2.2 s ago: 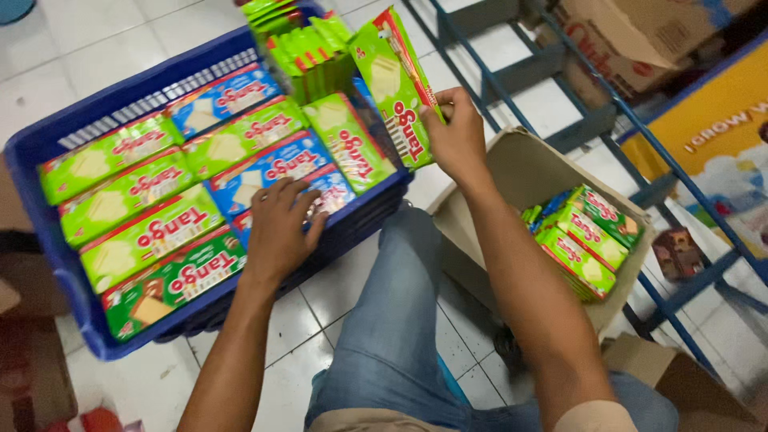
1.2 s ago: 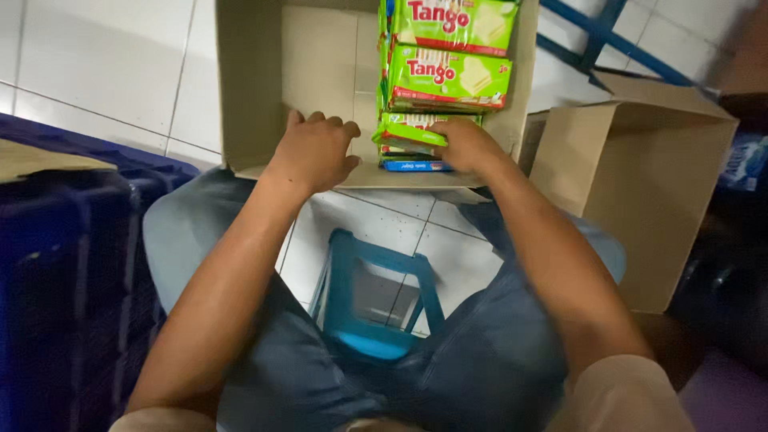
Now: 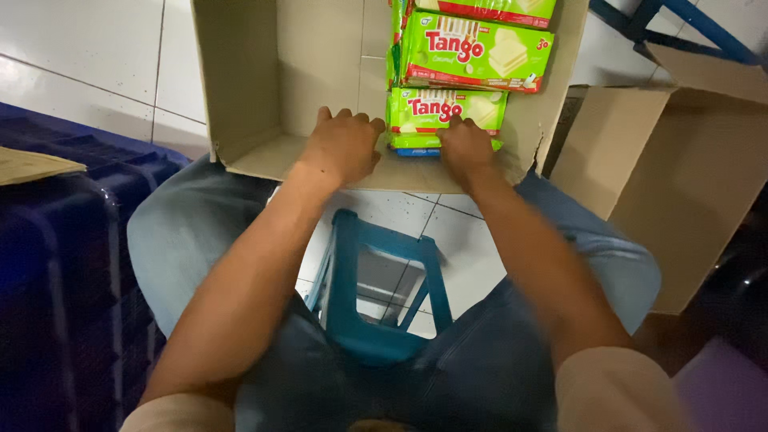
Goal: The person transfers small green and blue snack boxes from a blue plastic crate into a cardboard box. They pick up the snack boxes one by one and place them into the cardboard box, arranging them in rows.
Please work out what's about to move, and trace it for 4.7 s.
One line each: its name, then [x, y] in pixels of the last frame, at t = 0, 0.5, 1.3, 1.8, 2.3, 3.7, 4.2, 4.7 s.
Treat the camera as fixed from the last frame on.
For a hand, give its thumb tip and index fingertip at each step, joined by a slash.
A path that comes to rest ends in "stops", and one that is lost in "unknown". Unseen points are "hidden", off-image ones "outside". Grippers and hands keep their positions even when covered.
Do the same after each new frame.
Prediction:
green Tango wafer pack: [427, 142] [424, 139] [421, 141] [452, 141] [444, 139] [444, 139] [444, 139] hidden
left hand: [376, 156]/[376, 136] [377, 162]/[378, 143] [354, 158]/[359, 155] [366, 166]/[364, 160] [421, 114]/[403, 110] [395, 113]/[400, 121] [351, 230]/[349, 229] outside
right hand: [452, 148]/[447, 147] [445, 153]/[441, 147] [440, 163]/[435, 159] [416, 161]/[403, 159] [587, 131]/[574, 125] [577, 116]/[573, 125] [513, 101]/[526, 106] [279, 231]/[286, 224]

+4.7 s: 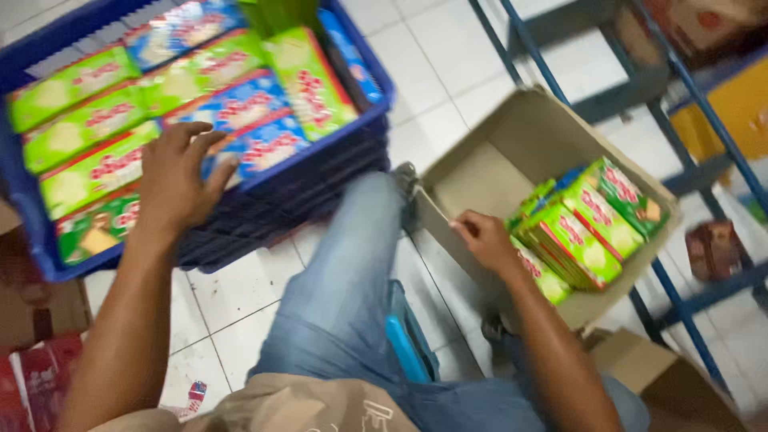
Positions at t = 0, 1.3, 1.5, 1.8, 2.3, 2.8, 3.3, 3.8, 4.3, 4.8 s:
stack of green Tango wafer packs: [310, 82] [302, 56] [315, 48] [430, 108] [605, 256] [567, 279] [550, 286] stops
left hand: [237, 169]/[227, 143] [204, 190]/[190, 161] [204, 190]/[188, 159] [361, 203]/[360, 170] [567, 272]/[555, 224] [553, 258]/[541, 241] [514, 257]/[502, 250] [545, 282]/[534, 275] [538, 272]/[524, 270] [542, 275]/[530, 271]
right hand: [455, 232]/[459, 234] [293, 87]/[336, 47] [310, 74]/[353, 29] [442, 119]/[476, 95] [611, 258]/[633, 277] [552, 304]/[573, 259] [533, 302]/[544, 270] [617, 312]/[649, 310] [609, 315]/[620, 314] [613, 315]/[622, 313]

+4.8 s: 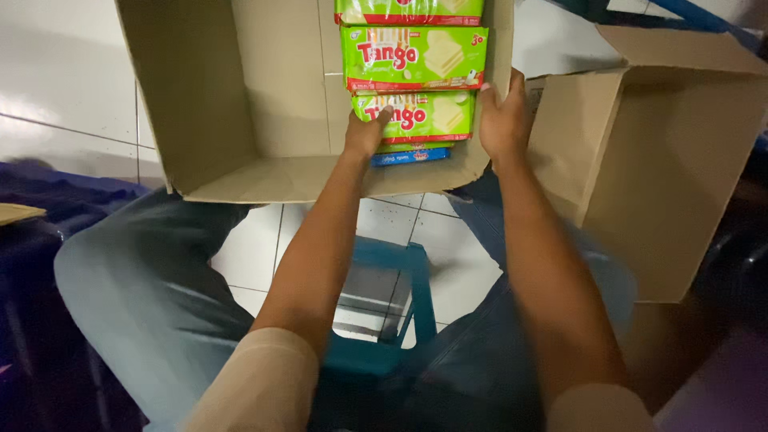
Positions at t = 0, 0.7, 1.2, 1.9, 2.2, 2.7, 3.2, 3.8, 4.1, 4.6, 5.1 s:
stack of green Tango wafer packs: [414, 115] [401, 131] stops
stack of blue Tango wafer packs: outside outside outside outside outside outside outside outside outside outside [355, 139]
left hand: [392, 113]/[383, 113] [397, 101]/[346, 68] [391, 95]/[364, 74] [367, 52]/[343, 29] [336, 53]/[315, 42] [86, 353]/[92, 347] outside outside outside outside [344, 168]/[339, 146]
right hand: [489, 91]/[499, 75] [465, 100]/[504, 69] [474, 94]/[497, 76] [474, 93]/[499, 77] [469, 97]/[496, 75] [368, 102]/[391, 24] outside outside outside outside [371, 206]/[347, 125]

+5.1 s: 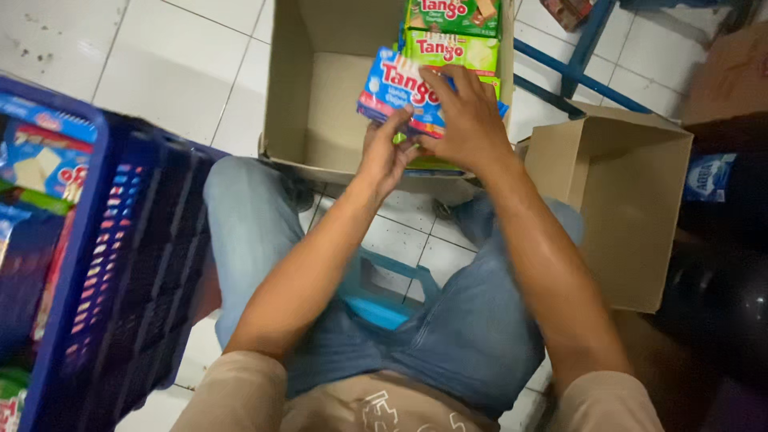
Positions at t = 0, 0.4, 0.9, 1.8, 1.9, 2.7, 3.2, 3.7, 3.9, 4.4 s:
stack of blue Tango wafer packs: [420, 96] [440, 128] [443, 132] [452, 133] [451, 135] [433, 137] stops
blue Tango wafer pack: [48, 118] [48, 118] [48, 118] [48, 118] [48, 118] [48, 118] [48, 118] outside outside [308, 85]
left hand: [409, 114]/[403, 111] [393, 121]/[375, 132] [435, 131]/[404, 125] [424, 138]/[419, 132] [423, 136]/[417, 130] [157, 318]/[211, 280] outside [226, 287]/[174, 264] [239, 265]/[179, 250] [264, 257]/[210, 236]
right hand: [421, 144]/[422, 78] [448, 159]/[434, 124] [458, 150]/[463, 125] [491, 159]/[493, 137] [495, 157]/[494, 138] [484, 101]/[513, 70] [84, 171]/[40, 128] [71, 150]/[72, 132] [37, 144]/[42, 126] [366, 116]/[362, 84]

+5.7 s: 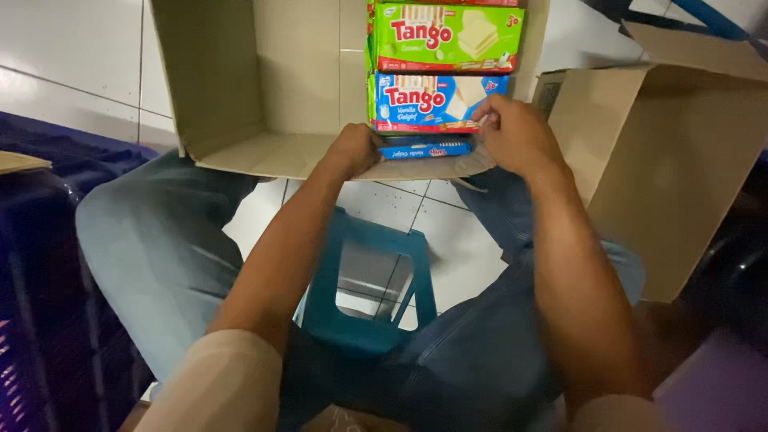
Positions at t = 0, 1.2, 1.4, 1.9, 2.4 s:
left hand: [378, 157]/[389, 152] [338, 150]/[337, 144] [296, 162]/[295, 164] outside outside
right hand: [490, 130]/[477, 127] [501, 93]/[484, 91] [480, 83]/[468, 76] [241, 191]/[218, 195] outside

